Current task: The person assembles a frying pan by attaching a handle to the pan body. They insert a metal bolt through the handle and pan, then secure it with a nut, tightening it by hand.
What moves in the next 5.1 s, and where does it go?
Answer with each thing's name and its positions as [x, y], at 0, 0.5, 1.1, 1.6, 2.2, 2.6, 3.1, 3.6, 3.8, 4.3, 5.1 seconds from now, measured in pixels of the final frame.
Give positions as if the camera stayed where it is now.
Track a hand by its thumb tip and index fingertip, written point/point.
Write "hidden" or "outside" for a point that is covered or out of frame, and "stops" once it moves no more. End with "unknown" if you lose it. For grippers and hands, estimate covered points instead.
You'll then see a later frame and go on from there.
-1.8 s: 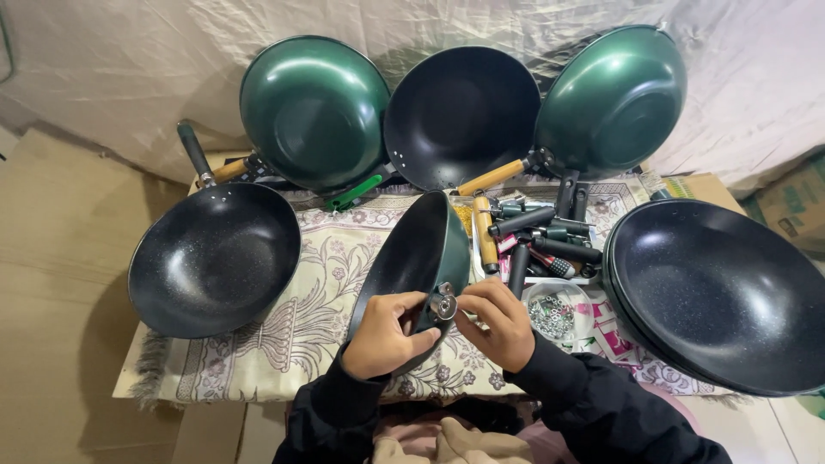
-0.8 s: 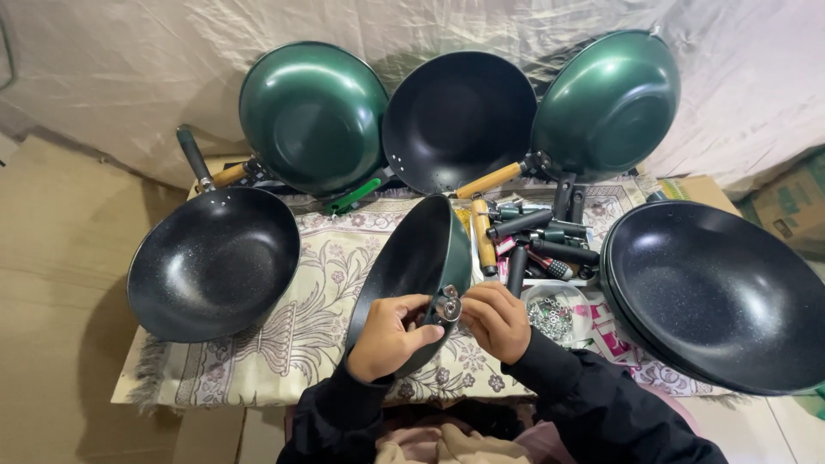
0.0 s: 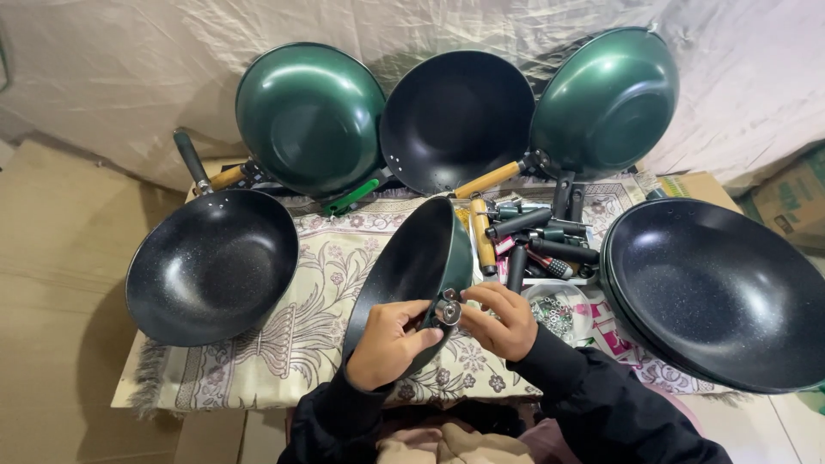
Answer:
green wok with black interior and metal handle bracket: [409, 277] [409, 274] [408, 275] [410, 275] [410, 276] [410, 274] [411, 273] [412, 273] [412, 277] [420, 288] [409, 295]
left hand: [434, 337]/[443, 310] [435, 334]/[445, 309] [432, 336]/[447, 314] [430, 338]/[444, 307] [432, 340]/[446, 306] [433, 338]/[443, 302] [439, 337]/[443, 304] [443, 337]/[446, 305] [445, 339]/[446, 314] [483, 355]/[487, 331] [493, 348]/[485, 322]
right hand: [456, 316]/[459, 304] [456, 312]/[459, 305] [452, 319]/[459, 314] [453, 319]/[457, 311] [452, 323]/[461, 319] [456, 316]/[457, 304] [456, 304]/[456, 304] [456, 310]/[467, 313] [459, 306]/[467, 306] [489, 300]/[506, 310] [491, 298]/[508, 303]

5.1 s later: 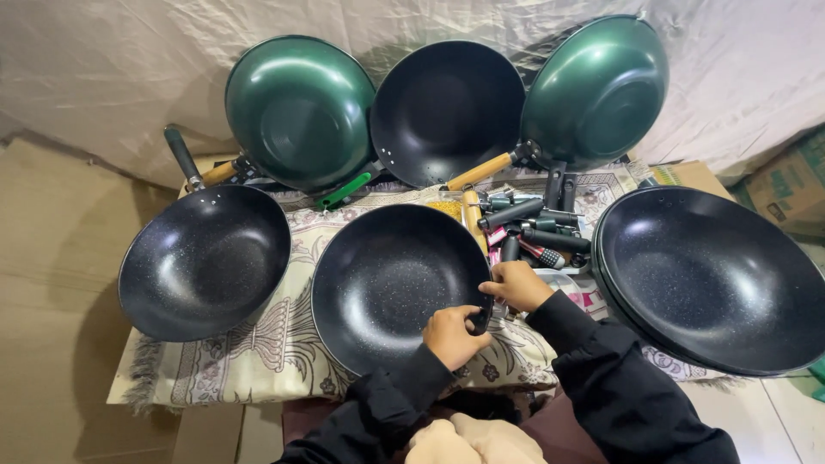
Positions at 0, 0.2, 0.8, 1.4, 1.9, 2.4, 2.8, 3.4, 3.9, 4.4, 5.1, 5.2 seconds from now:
small silver bolt: hidden hidden hidden hidden hidden hidden [533, 272] [483, 277] [476, 279] [481, 284] [480, 292] [480, 293]
left hand: [484, 340]/[477, 314] [482, 339]/[475, 314] [482, 338]/[471, 312] [546, 303]/[538, 296] [543, 301]/[542, 301] [546, 294]/[547, 298] [528, 283]/[536, 271] [483, 285]/[482, 280] [477, 284]/[472, 281] [479, 290]/[478, 286] [479, 297]/[480, 289] [480, 298]/[479, 291]
right hand: [483, 291]/[499, 296] [479, 290]/[497, 295] [480, 288]/[498, 290] [544, 293]/[549, 292] [548, 290]/[549, 293] [550, 289]/[548, 288] [536, 275]/[548, 271] [480, 281]/[483, 279] [480, 286]/[477, 282] [482, 284]/[480, 288] [481, 295]/[479, 298] [482, 296]/[479, 299]

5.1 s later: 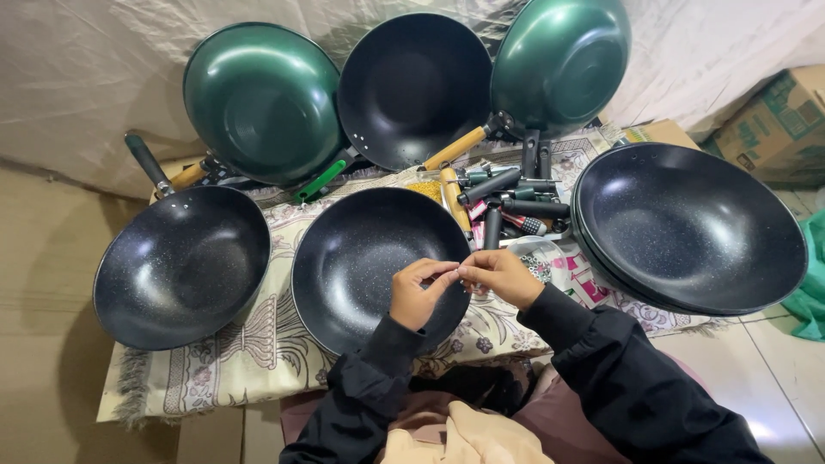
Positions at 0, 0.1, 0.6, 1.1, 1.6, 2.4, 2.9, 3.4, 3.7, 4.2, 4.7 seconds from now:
left hand: [457, 273]/[457, 265] [458, 274]/[457, 268] [450, 277]/[449, 272] [451, 288]/[448, 285] [458, 293]/[457, 289] [456, 293]/[458, 287] [465, 272]/[468, 267] [536, 267]/[531, 264] [527, 263]/[527, 262] [523, 265]/[525, 265] [524, 265]/[522, 267]
right hand: [461, 272]/[460, 275] [462, 272]/[460, 276] [463, 275]/[461, 275] [481, 294]/[470, 280] [475, 287]/[471, 281] [475, 289]/[473, 282] [497, 270]/[491, 258] [543, 275]/[543, 268] [536, 265]/[541, 262] [528, 263]/[536, 263] [528, 264]/[534, 259]

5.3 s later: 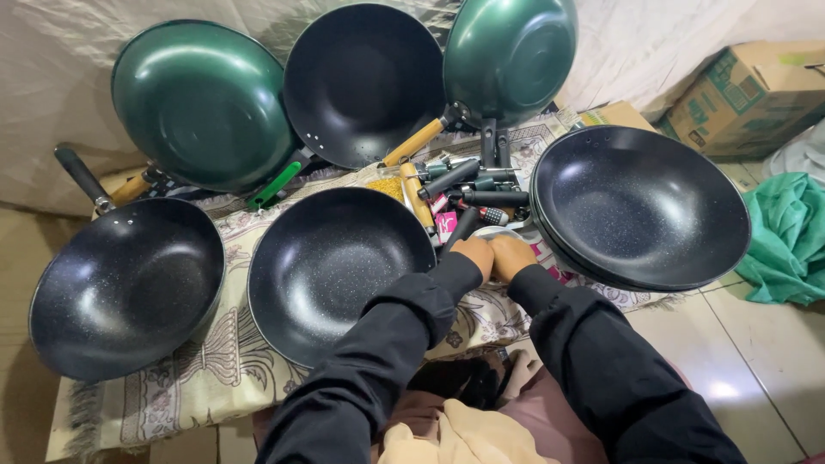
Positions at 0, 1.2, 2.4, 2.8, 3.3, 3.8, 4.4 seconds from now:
green wok with black interior and metal handle bracket: [342, 277] [342, 277] [342, 277] [342, 277] [343, 280] [335, 276] [328, 260]
small silver nut: hidden [429, 235] hidden hidden hidden hidden [374, 258]
left hand: [481, 259]/[483, 259] [427, 243]/[431, 235] [417, 284]/[418, 276] [432, 312]/[422, 299] [431, 320]/[418, 287] [418, 303]/[414, 277] [374, 284]/[377, 277]
right hand: [487, 257]/[491, 252] [431, 241]/[436, 235] [431, 262]/[437, 256] [430, 278]/[433, 272] [426, 274]/[430, 268] [426, 245]/[428, 241] [380, 268]/[384, 254]

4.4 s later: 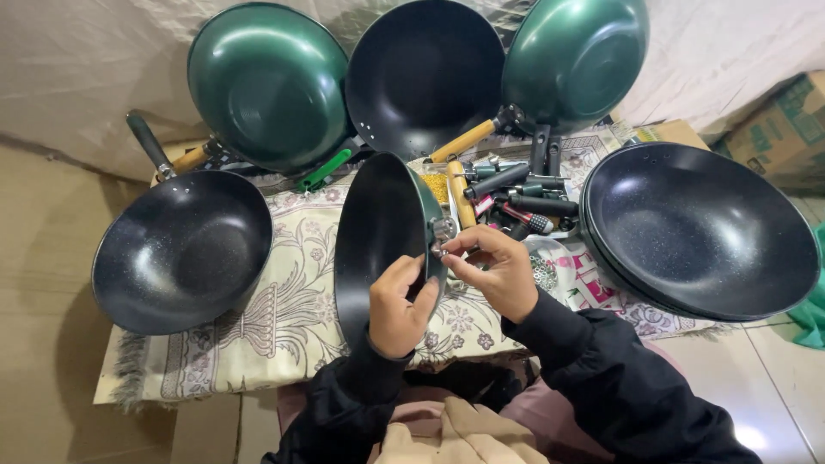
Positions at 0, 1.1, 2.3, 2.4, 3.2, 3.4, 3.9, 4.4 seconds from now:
left hand: [439, 274]/[442, 268] [430, 277]/[433, 272] [429, 283]/[432, 276] [429, 283]/[432, 278] [429, 282]/[429, 290] [428, 282]/[422, 299] [429, 286]/[427, 293] [427, 288]/[430, 286]
right hand: [442, 260]/[447, 247] [440, 253]/[437, 248] [432, 265]/[434, 251] stops

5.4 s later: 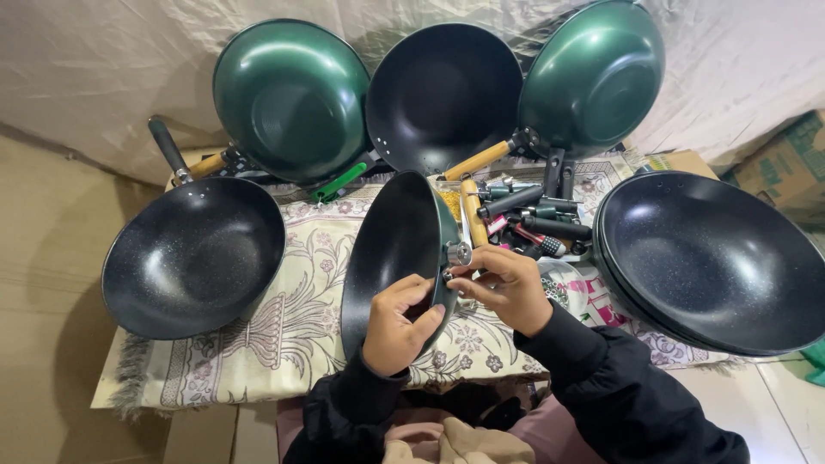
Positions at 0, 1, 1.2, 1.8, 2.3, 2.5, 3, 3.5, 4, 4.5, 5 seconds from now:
left hand: [443, 303]/[450, 296] [439, 304]/[448, 286] [439, 304]/[449, 285] [440, 305]/[449, 284] [441, 300]/[450, 279] [441, 299]/[448, 278] stops

